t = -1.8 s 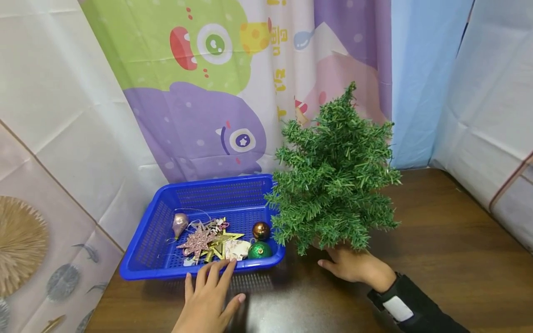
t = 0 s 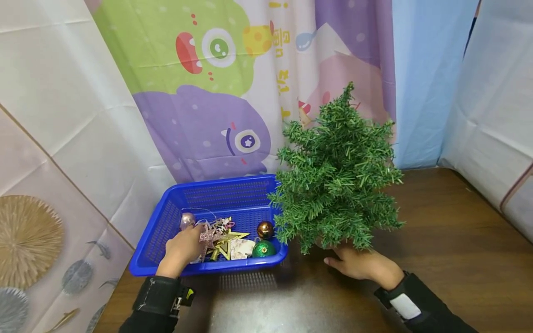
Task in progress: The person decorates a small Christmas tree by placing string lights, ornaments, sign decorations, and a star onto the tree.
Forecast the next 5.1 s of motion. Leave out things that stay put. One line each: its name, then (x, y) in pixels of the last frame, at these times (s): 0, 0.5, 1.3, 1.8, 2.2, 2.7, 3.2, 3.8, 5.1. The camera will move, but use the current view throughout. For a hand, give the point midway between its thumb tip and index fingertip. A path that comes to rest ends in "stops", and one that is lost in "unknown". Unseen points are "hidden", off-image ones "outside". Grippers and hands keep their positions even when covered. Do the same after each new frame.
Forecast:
wire string lights with white battery box: (200, 226) (201, 228) (203, 224) (205, 222) (205, 220) (205, 215) (205, 209) (211, 203) (228, 192)
left hand: (206, 233) (200, 242) (208, 236) (212, 230) (211, 225) (207, 217) (208, 211) (212, 203) (226, 192)
right hand: (318, 246) (318, 244) (317, 245) (316, 245) (317, 245) (317, 245) (317, 243) (317, 244) (301, 269)

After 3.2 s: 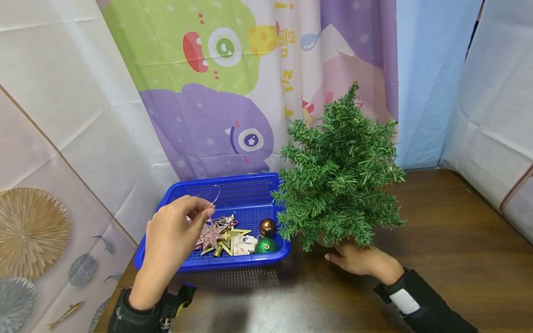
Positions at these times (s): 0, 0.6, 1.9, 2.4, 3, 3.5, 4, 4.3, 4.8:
wire string lights with white battery box: (212, 204) (218, 197) (235, 185) (250, 191) (241, 197) (219, 195) (208, 195) (211, 195) (222, 190)
left hand: (213, 207) (218, 199) (233, 187) (246, 192) (237, 198) (213, 206) (206, 216) (211, 223) (231, 223)
right hand: (319, 241) (319, 242) (303, 265) (260, 245) (219, 236) (224, 206) (226, 181) (227, 171) (240, 170)

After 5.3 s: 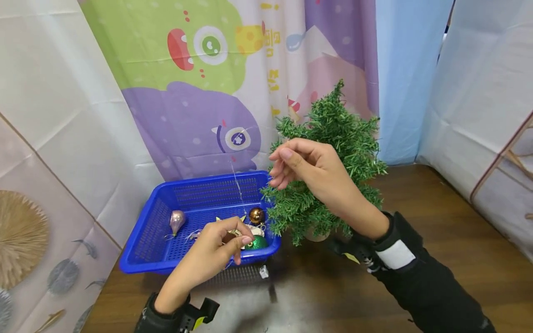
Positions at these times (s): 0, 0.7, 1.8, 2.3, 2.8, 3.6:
wire string lights with white battery box: (246, 203) (270, 228) (264, 232) (283, 239) (288, 258) (318, 239)
left hand: (251, 236) (271, 248) (262, 248) (262, 253) (283, 271) (269, 267)
right hand: (273, 158) (288, 183) (275, 267) (305, 236) (290, 246) (340, 220)

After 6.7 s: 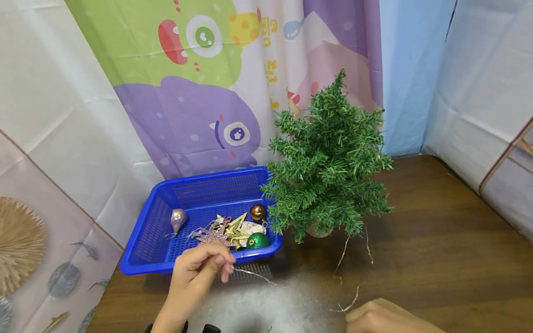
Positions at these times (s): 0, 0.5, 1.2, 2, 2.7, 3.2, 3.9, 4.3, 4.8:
wire string lights with white battery box: (341, 301) (336, 300) (366, 262) (376, 220) (382, 205) (389, 193) (388, 195) (388, 206) (389, 206)
left hand: (228, 255) (216, 256) (241, 257) (266, 229) (269, 221) (291, 232) (324, 255) (285, 226) (279, 215)
right hand: outside (330, 300) (425, 264) (439, 210) (432, 192) (429, 190) (430, 192) (432, 197) (433, 199)

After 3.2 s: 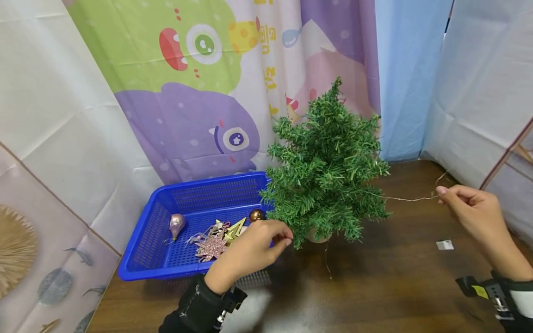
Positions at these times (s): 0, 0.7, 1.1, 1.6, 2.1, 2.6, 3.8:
wire string lights with white battery box: (387, 198) (386, 200) (386, 211) (387, 211) (389, 212) (387, 213) (381, 175)
left hand: (289, 237) (322, 260) (283, 231) (277, 220) (275, 200) (271, 209) (268, 208)
right hand: (427, 195) (427, 197) (430, 202) (431, 204) (429, 205) (426, 204) (386, 152)

